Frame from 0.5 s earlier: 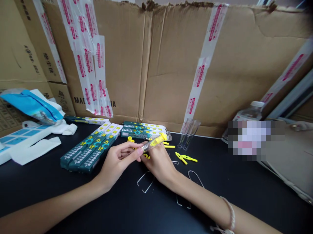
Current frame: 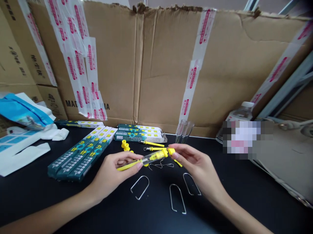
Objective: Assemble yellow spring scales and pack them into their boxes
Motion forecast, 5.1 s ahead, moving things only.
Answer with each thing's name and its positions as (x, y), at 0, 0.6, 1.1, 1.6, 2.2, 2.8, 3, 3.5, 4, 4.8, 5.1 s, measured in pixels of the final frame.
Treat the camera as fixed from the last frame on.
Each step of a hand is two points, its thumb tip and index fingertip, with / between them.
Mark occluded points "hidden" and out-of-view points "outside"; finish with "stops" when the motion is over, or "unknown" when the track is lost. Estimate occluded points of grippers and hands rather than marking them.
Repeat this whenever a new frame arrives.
clear tube spring scale with yellow rod: (143, 161) (143, 163) (144, 169) (143, 167) (143, 168) (142, 162) (142, 163) stops
small yellow cap nut: (172, 151) (169, 157) (172, 164) (170, 161) (170, 163) (169, 155) (170, 156) (172, 155) stops
left hand: (143, 164)/(142, 160) (143, 166)/(143, 163) (145, 172)/(145, 168) (143, 168)/(144, 166) (143, 169)/(145, 166) (142, 164)/(143, 160) (142, 165)/(143, 161) (143, 166)/(144, 163) stops
right hand: (172, 154)/(170, 149) (169, 156)/(167, 156) (171, 155)/(178, 177) (173, 157)/(175, 172) (172, 157)/(180, 175) (170, 156)/(165, 152) (170, 156)/(166, 152) (173, 156)/(172, 147) (170, 158)/(169, 146) (172, 155)/(168, 149) (174, 156)/(170, 146)

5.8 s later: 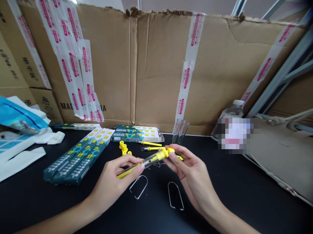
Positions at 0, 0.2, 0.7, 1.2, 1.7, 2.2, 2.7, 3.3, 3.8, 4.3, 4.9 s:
left hand: (144, 167)/(144, 166) (143, 165)/(141, 163) (141, 164)/(143, 159) (125, 151)/(147, 158) (117, 146)/(133, 163) (140, 160)/(144, 160) (141, 160)/(145, 161) stops

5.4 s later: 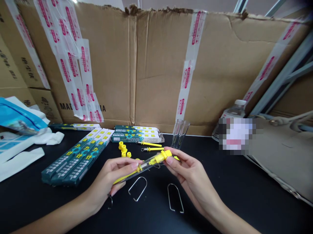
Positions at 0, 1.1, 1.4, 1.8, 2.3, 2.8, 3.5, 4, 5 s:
right hand: (167, 157)/(165, 148) (165, 157)/(162, 151) (165, 158)/(165, 157) (166, 157)/(162, 147) (166, 157)/(168, 159) (166, 158)/(164, 148) (166, 158)/(167, 151) (165, 159)/(167, 153) (166, 158)/(165, 156)

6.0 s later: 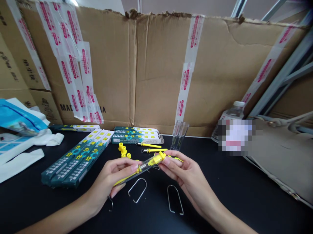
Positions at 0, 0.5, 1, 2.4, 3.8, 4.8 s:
right hand: (164, 158)/(164, 154) (167, 155)/(162, 150) (161, 153)/(159, 150) (167, 153)/(164, 151) (168, 153)/(162, 150) (167, 152)/(167, 160)

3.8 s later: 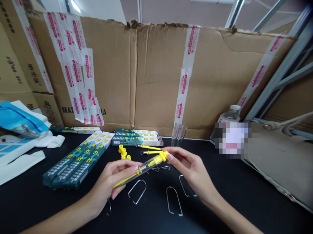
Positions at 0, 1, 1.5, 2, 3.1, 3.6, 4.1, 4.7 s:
right hand: (167, 155)/(162, 151) (166, 154)/(167, 162) (168, 155)/(163, 153) (168, 154)/(163, 151) stops

